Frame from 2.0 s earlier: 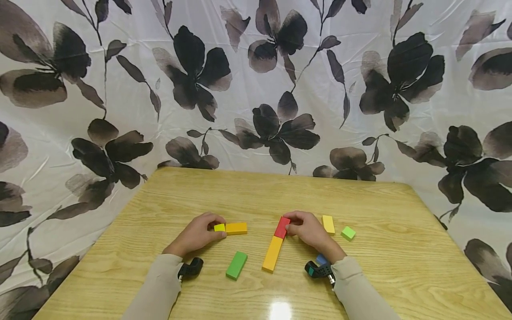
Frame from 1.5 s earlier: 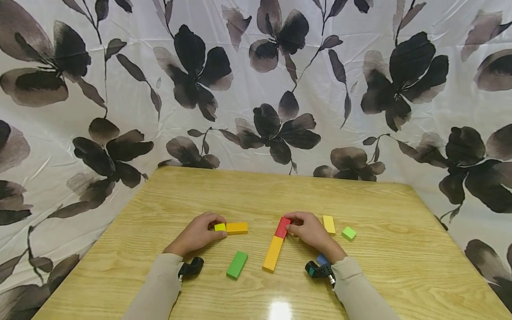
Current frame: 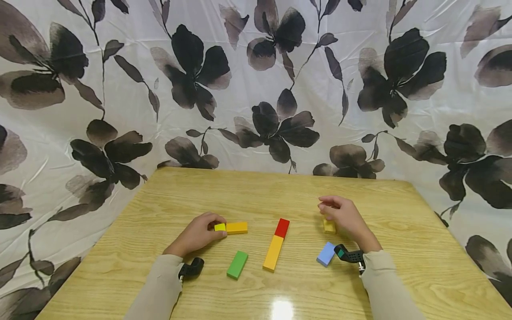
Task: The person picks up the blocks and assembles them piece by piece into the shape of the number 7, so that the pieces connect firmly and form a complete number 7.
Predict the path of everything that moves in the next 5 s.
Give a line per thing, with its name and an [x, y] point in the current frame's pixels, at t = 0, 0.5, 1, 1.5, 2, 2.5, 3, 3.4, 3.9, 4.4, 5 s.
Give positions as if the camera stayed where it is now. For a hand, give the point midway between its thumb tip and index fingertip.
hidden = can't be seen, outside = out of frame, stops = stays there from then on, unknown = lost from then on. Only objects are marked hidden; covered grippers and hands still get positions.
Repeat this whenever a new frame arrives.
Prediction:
right hand: [312, 201] [325, 201] [325, 206] [321, 211] [319, 215] [319, 217] [320, 218] [320, 218] [320, 217] [320, 214] [321, 211]

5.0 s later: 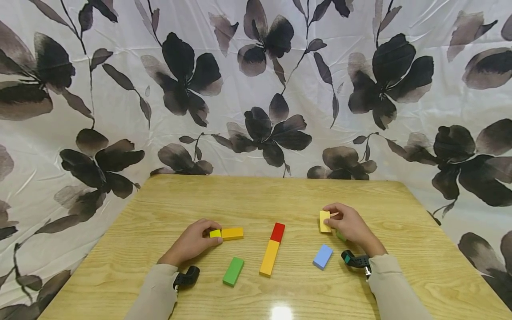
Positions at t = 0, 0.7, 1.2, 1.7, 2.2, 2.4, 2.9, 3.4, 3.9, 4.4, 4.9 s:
pale yellow rectangular block: [325, 221] [325, 220] [325, 218] [325, 218] [326, 215] [326, 214] [324, 213] [323, 213] [319, 215] [315, 216] [312, 217]
right hand: [315, 214] [316, 213] [317, 211] [317, 210] [318, 207] [318, 207] [317, 206] [316, 207] [312, 207] [307, 208] [304, 209]

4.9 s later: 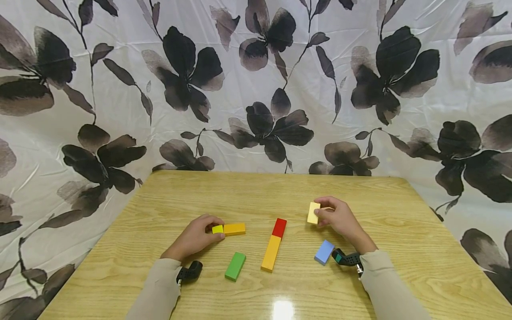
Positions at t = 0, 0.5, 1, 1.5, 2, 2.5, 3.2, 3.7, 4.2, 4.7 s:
pale yellow rectangular block: [314, 213] [306, 211] [304, 210] [297, 208] [292, 207] [287, 207] [284, 209] stops
right hand: [306, 205] [298, 204] [297, 203] [290, 202] [286, 201] [281, 201] [278, 202] stops

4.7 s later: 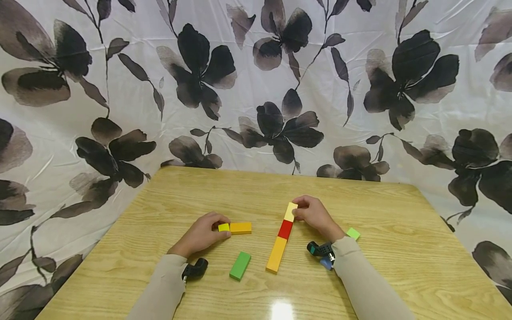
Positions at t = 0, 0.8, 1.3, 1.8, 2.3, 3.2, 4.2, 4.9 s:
right hand: [285, 206] [285, 208] [285, 208] [296, 203] [301, 212] [316, 229] [322, 244] [322, 246]

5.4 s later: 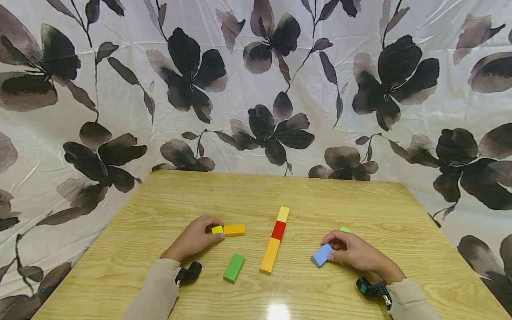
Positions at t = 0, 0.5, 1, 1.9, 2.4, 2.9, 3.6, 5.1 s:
light blue rectangular block: [322, 255] [322, 256] [323, 255] [322, 245] [317, 235] [313, 226] [307, 221] [298, 209]
right hand: [316, 248] [315, 251] [317, 250] [315, 242] [309, 234] [305, 225] [299, 215] [291, 202]

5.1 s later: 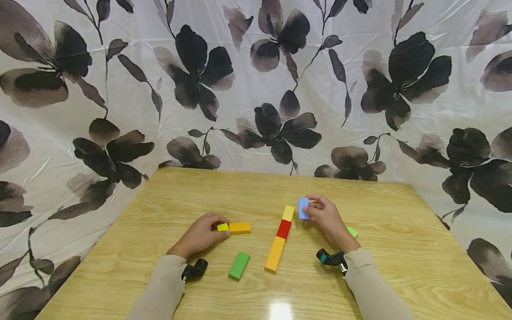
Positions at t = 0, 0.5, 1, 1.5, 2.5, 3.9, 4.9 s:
light blue rectangular block: [304, 209] [304, 206] [306, 202] [303, 199] [299, 197] [295, 199] [293, 198]
right hand: [297, 202] [298, 200] [300, 196] [298, 193] [294, 191] [289, 193] [288, 194]

